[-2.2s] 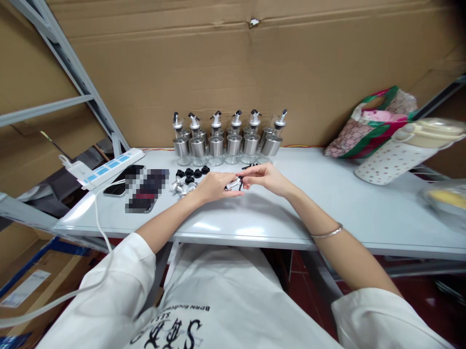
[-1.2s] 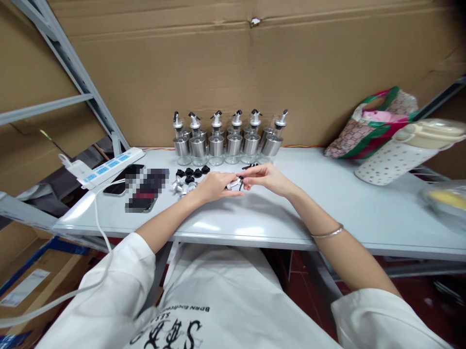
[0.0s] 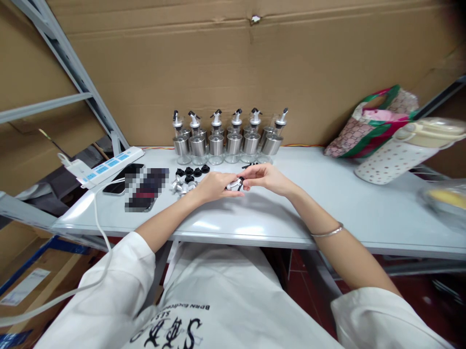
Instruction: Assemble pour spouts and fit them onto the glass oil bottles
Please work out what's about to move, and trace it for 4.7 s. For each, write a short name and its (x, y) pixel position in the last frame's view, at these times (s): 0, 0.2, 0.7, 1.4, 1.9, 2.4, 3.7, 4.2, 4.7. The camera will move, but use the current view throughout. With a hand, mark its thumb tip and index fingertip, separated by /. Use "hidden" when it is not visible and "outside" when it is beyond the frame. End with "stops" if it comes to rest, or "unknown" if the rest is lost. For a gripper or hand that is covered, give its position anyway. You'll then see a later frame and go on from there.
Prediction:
silver pour spout with black lever: (234, 184) (235, 184) (234, 187) (235, 180) (236, 170) (234, 159) hidden (307, 134) (307, 139)
glass oil bottle with steel sleeve: (264, 140) (264, 140) (264, 140) (264, 140) (264, 140) (264, 140) (266, 139) (286, 141) (287, 153)
left hand: (243, 195)/(233, 186) (243, 195)/(232, 186) (236, 190)/(233, 189) (240, 190)/(234, 177) (236, 177)/(235, 170) (236, 164)/(231, 155) (207, 153)/(210, 151) (217, 161)/(220, 159) (262, 178)/(255, 163)
right hand: (243, 186)/(239, 180) (243, 188)/(239, 180) (241, 189)/(240, 183) (243, 187)/(247, 180) (238, 175)/(243, 172) (243, 142)/(238, 155) (278, 128)/(274, 120) (298, 133)/(305, 131) (293, 135)/(300, 131)

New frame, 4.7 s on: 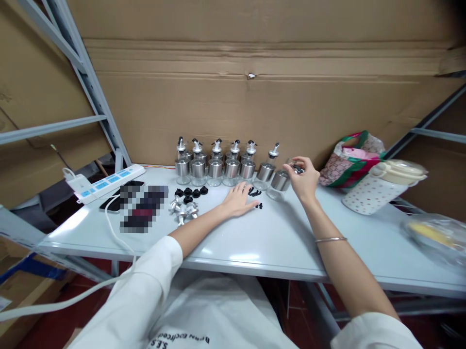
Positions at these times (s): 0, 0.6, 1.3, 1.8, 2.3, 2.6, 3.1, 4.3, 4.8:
silver pour spout with black lever: (298, 170) (280, 176) (272, 175) (278, 179) (284, 178) (284, 179) (281, 181) (271, 181) (273, 178)
glass oil bottle with steel sleeve: (280, 180) (268, 178) (264, 173) (268, 176) (270, 181) (271, 179) (267, 181) (259, 178) (268, 169)
bunch of small black caps: (259, 206) (259, 206) (259, 206) (259, 206) (259, 206) (261, 211) (268, 220) stops
left hand: (258, 203)/(252, 187) (266, 211)/(265, 205) (267, 216)/(264, 198) (263, 221)/(260, 199) (264, 218)/(260, 201) (264, 221)/(262, 205) (273, 231)/(271, 218) (263, 221)/(262, 224) (257, 206)/(255, 199)
right hand: (285, 165)/(291, 162) (268, 174)/(272, 167) (261, 175)/(268, 162) (264, 181)/(273, 169) (271, 180)/(281, 174) (271, 181)/(283, 174) (269, 184)/(277, 175) (255, 184)/(265, 174) (258, 178)/(271, 167)

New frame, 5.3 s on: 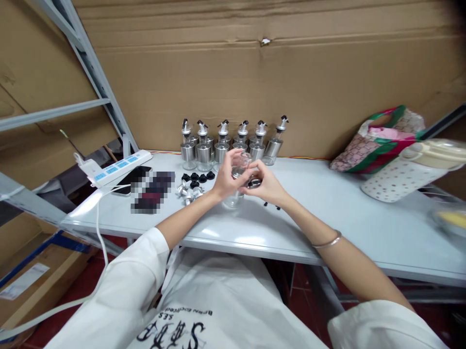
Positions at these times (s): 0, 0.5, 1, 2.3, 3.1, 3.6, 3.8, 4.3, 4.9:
silver pour spout with black lever: (253, 181) (264, 165) (260, 154) (252, 159) (253, 162) (249, 159) (249, 160) (317, 124) (297, 132)
glass oil bottle with steel sleeve: (235, 184) (240, 188) (241, 188) (242, 190) (243, 193) (241, 190) (244, 185) (276, 152) (284, 159)
left hand: (253, 172)/(243, 153) (251, 174)/(248, 159) (253, 176)/(247, 155) (256, 178)/(249, 154) (255, 178)/(250, 161) (243, 175)/(243, 157) (239, 172)/(235, 158) (243, 171)/(238, 163) (241, 187)/(243, 186)
right hand: (240, 190)/(250, 173) (258, 168)/(269, 160) (263, 160)/(267, 160) (265, 165)/(250, 162) (264, 176)/(247, 171) (242, 188)/(243, 163) (238, 195)/(245, 158) (266, 160)/(323, 123) (277, 162)/(298, 134)

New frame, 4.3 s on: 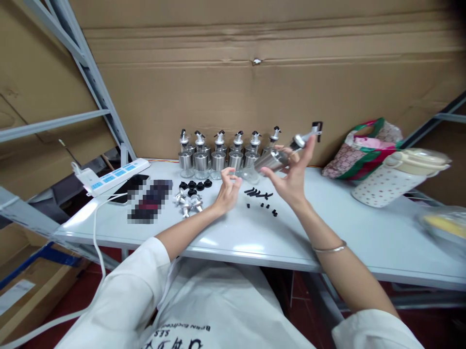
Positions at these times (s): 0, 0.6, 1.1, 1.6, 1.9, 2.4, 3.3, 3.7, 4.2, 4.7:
silver pour spout with black lever: (306, 137) (289, 142) stops
glass oil bottle with steel sleeve: (269, 162) (278, 168) stops
left hand: (240, 179)/(234, 171) (238, 194)/(239, 193) (243, 228)/(243, 219) (257, 215)/(257, 216) (260, 214)/(259, 215) (260, 211)/(262, 200) (254, 206)/(260, 205) (251, 202)/(258, 197) (254, 204)/(257, 204) (252, 204)/(256, 203)
right hand: (261, 169)/(311, 135) (272, 170)/(290, 144) (277, 172)/(280, 158) (278, 172)/(278, 168) (276, 196)/(278, 195) (279, 223)/(272, 208) (269, 218)/(262, 207) (265, 216)/(261, 208) (267, 216)/(260, 207) (262, 208)/(261, 204)

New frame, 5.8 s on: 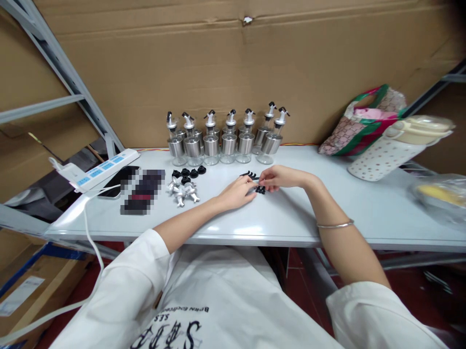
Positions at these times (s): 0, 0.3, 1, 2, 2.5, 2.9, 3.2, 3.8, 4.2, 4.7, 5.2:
silver pour spout: hidden hidden hidden (176, 183) (206, 173) (237, 187) (238, 190) (236, 187) (238, 188) (236, 186) (234, 183)
left hand: (256, 194)/(260, 189) (255, 194)/(260, 191) (255, 192)/(256, 194) (181, 182)/(185, 178) (212, 166)/(211, 160) (239, 180)/(236, 177) (246, 182)/(241, 186) (239, 183)/(240, 193) (245, 185)/(242, 196) (249, 190)/(235, 199) (246, 189)/(235, 194)
right hand: (260, 188)/(262, 188) (267, 198)/(261, 190) (262, 198)/(258, 191) (259, 178)/(262, 175) (255, 175)/(258, 175) (241, 188)/(238, 184) (240, 190)/(243, 190) (239, 182)/(241, 182) (239, 181)/(241, 184) (239, 181)/(240, 185) (254, 170)/(259, 173)

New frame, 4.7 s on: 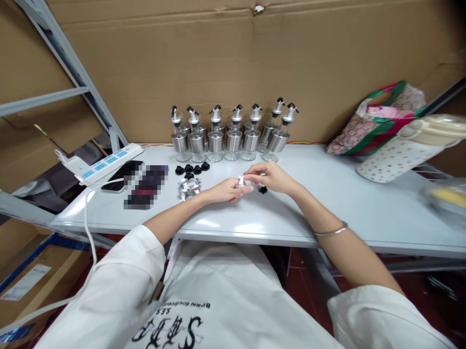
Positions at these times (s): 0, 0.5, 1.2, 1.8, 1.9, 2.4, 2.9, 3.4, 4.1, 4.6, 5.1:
black spout lever: (268, 176) (268, 176) (266, 177) (264, 182) (264, 182) (257, 180) (247, 177) (245, 179) (245, 179) (245, 181) (244, 184)
left hand: (254, 188)/(239, 197) (250, 186)/(238, 191) (249, 190)/(235, 192) (249, 190)/(236, 193) (249, 190)/(236, 193) (249, 191)/(237, 194) (250, 192)/(236, 193) (250, 193)/(237, 195) (249, 195)/(237, 197) stops
right hand: (243, 178)/(244, 183) (259, 167)/(264, 171) (266, 176)/(265, 178) (266, 185)/(265, 187) (266, 184)/(266, 186) (254, 180)/(258, 177) (247, 183)/(248, 179) (246, 183)/(247, 180) (244, 182)/(250, 185) (242, 184)/(249, 186) (243, 187)/(249, 189)

